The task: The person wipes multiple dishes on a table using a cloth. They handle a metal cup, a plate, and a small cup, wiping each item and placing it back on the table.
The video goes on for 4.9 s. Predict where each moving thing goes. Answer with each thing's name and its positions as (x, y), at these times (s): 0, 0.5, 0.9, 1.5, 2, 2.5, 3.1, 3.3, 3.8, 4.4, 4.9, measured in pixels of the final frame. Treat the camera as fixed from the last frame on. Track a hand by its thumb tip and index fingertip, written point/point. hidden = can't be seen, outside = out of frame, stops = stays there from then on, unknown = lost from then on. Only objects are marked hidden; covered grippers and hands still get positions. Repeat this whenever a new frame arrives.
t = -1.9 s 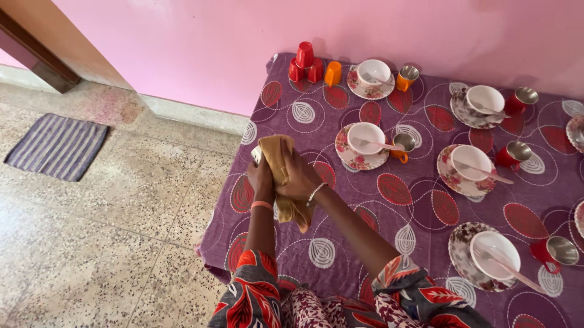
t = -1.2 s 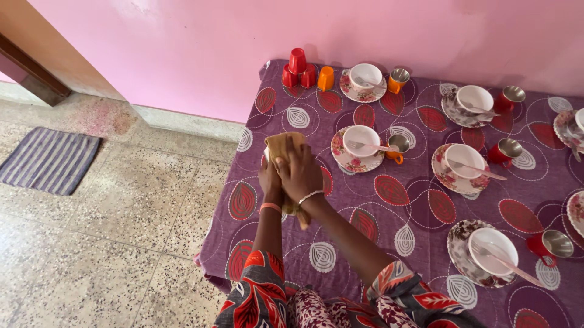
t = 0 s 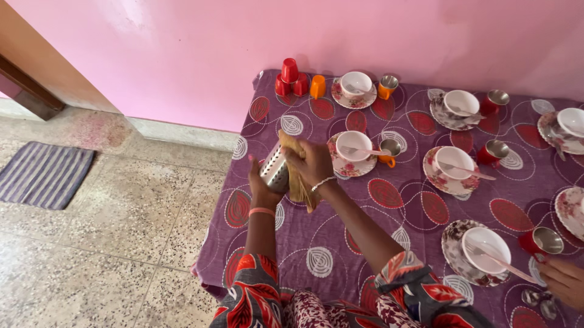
perforated steel cup: (277, 169) (273, 162) (279, 172) (274, 172) (290, 182) (290, 174) stops
tan wiping cloth: (298, 170) (302, 152) (292, 189) (285, 178) (296, 212) (286, 201) (288, 193) (287, 196) (293, 202) (291, 193) (289, 191)
left hand: (249, 156)/(273, 157) (246, 159)/(267, 154) (254, 160)/(269, 160) (252, 163)/(266, 160) (270, 162)/(280, 166) (270, 156)/(281, 157) (262, 154)/(273, 149) stops
right hand: (285, 151)/(297, 153) (314, 128)/(323, 132) (283, 193)/(288, 178) (283, 164)/(300, 148) (285, 211)/(290, 195) (281, 194)/(278, 184) (283, 191)/(282, 175) (279, 197)/(279, 176) (282, 194)/(280, 179) (295, 204)/(292, 193) (302, 202)/(297, 196)

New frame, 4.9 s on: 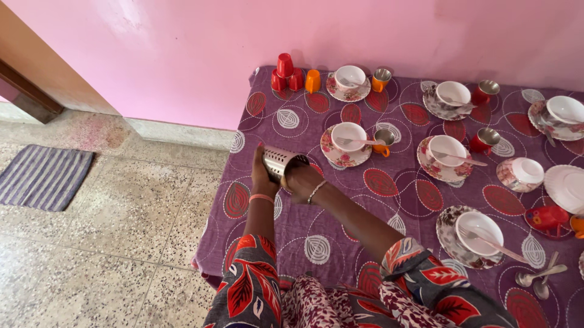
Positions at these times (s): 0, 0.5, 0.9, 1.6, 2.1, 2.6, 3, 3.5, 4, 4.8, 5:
perforated steel cup: (284, 165) (285, 166) (286, 165) (288, 153) (290, 157) (291, 153) (297, 160) (283, 165) (275, 163) (268, 160) (271, 160)
tan wiping cloth: (284, 183) (283, 182) (296, 180) (301, 148) (307, 146) (310, 151) (308, 161) (289, 159) (291, 153) (290, 155) (292, 162)
left hand: (260, 145)/(268, 144) (259, 147)/(267, 143) (275, 154)/(287, 152) (271, 155)/(284, 156) (276, 154)/(289, 156) (274, 154)/(287, 152) (282, 158)/(290, 161) (278, 147)/(285, 156) (262, 147)/(279, 146) (248, 154)/(268, 161) (255, 148)/(269, 159)
right hand: (297, 194)/(292, 188) (294, 194)/(287, 184) (283, 173)/(295, 166) (311, 131)/(315, 136) (299, 142)/(311, 136) (292, 146)/(298, 142) (291, 164)/(311, 140) (282, 179)/(288, 134) (278, 173)/(284, 140) (283, 154)/(294, 142) (285, 158)/(293, 151)

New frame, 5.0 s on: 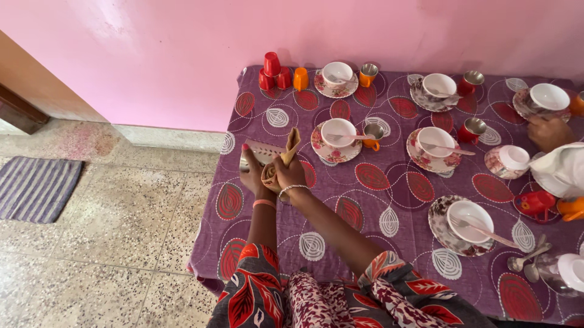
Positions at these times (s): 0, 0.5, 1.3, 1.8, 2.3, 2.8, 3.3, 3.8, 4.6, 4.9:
perforated steel cup: (262, 158) (261, 163) (274, 162) (283, 161) (280, 164) (289, 168) (269, 163) (274, 160) (286, 164) (284, 164)
tan wiping cloth: (283, 159) (275, 154) (286, 157) (292, 156) (304, 172) (305, 159) (281, 156) (292, 158) (305, 164) (301, 155)
left hand: (244, 146)/(260, 157) (254, 149)/(260, 154) (277, 155)/(280, 148) (267, 152)/(270, 157) (257, 141)/(260, 148) (283, 146)/(281, 154) (256, 154)/(262, 156) (265, 151)/(264, 155) (269, 145)/(271, 139) (264, 151)/(289, 152)
right hand: (275, 155)/(283, 147) (268, 162)/(273, 143) (277, 178)/(288, 138) (280, 174)/(284, 150) (289, 160)/(285, 151) (292, 166)/(294, 155) (273, 161)/(279, 139) (291, 152)/(294, 148) (290, 157)/(290, 144) (287, 159)/(294, 146)

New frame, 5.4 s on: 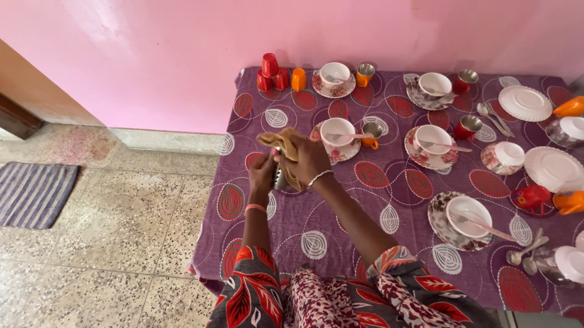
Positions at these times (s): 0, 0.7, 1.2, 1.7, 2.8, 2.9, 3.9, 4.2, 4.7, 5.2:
perforated steel cup: (282, 170) (278, 172) (275, 167) (277, 161) (265, 154) stops
tan wiping cloth: (287, 153) (288, 165) (302, 139) (291, 160) (281, 151) (281, 151) (287, 154) (290, 152) (300, 162) (304, 166)
left hand: (274, 153)/(279, 158) (268, 153)/(270, 158) (259, 155)/(264, 152) (263, 151)/(264, 152) (250, 146)/(241, 148) (253, 145)/(239, 143) (275, 151)/(251, 138) (281, 156)/(259, 130) (293, 157)/(297, 142) (297, 164)/(300, 156)
right hand: (276, 158)/(285, 139) (286, 168)/(283, 153) (307, 135)/(313, 135) (292, 155)/(296, 155) (280, 142)/(281, 146) (280, 142)/(281, 145) (288, 146)/(291, 149) (290, 146)/(292, 146) (295, 163)/(299, 147) (312, 174)/(305, 155)

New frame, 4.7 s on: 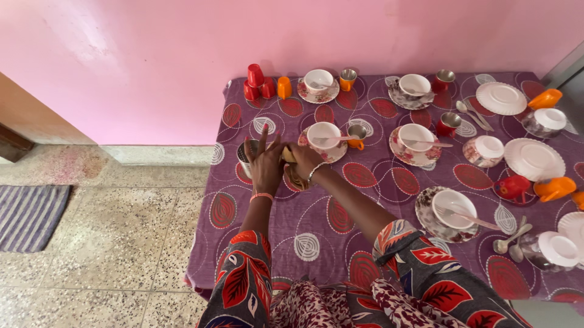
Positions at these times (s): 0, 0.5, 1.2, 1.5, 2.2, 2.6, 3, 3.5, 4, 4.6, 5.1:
tan wiping cloth: (292, 164) (293, 168) (266, 195) (255, 201) (258, 209) (252, 211) stops
left hand: (284, 159)/(287, 144) (288, 166)/(291, 158) (253, 197)/(256, 179) (242, 203)/(246, 187) (254, 222)/(246, 193) (274, 194)/(266, 171) (339, 181)/(335, 156) (421, 171)/(420, 149) (449, 176)/(454, 152) (485, 194)/(497, 167) (532, 195)/(540, 167)
right hand: (287, 165)/(290, 150) (304, 175)/(296, 157) (275, 194)/(264, 188) (259, 200)/(253, 196) (265, 231)/(255, 193) (278, 199)/(274, 174) (343, 185)/(342, 160) (424, 177)/(428, 153) (451, 182)/(459, 156) (485, 197)/(502, 170) (527, 195)/(545, 169)

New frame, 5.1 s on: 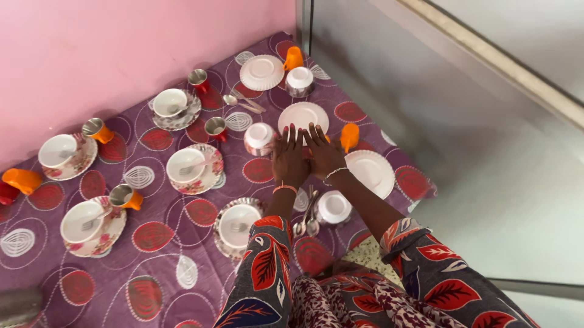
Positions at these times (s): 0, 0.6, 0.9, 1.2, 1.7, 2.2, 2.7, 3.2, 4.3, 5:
white plate with pink flowers: (303, 122) (303, 122) (303, 122) (304, 116) (305, 116) (304, 114) (273, 130) (176, 215) (161, 252) (153, 252)
left hand: (308, 158)/(299, 130) (309, 132)/(296, 112) (307, 129)/(288, 114) (303, 126)/(281, 116) (292, 111)/(274, 117) (273, 111)/(265, 110) (239, 126)/(239, 120) (140, 212)/(149, 209) (145, 248)/(139, 239) outside/(15, 327)
right hand: (306, 158)/(304, 129) (317, 143)/(312, 112) (310, 132)/(322, 107) (306, 128)/(322, 106) (312, 108)/(322, 100) (321, 96)/(321, 103) (290, 109)/(287, 110) (191, 192)/(201, 177) (171, 225)/(181, 207) outside/(48, 299)

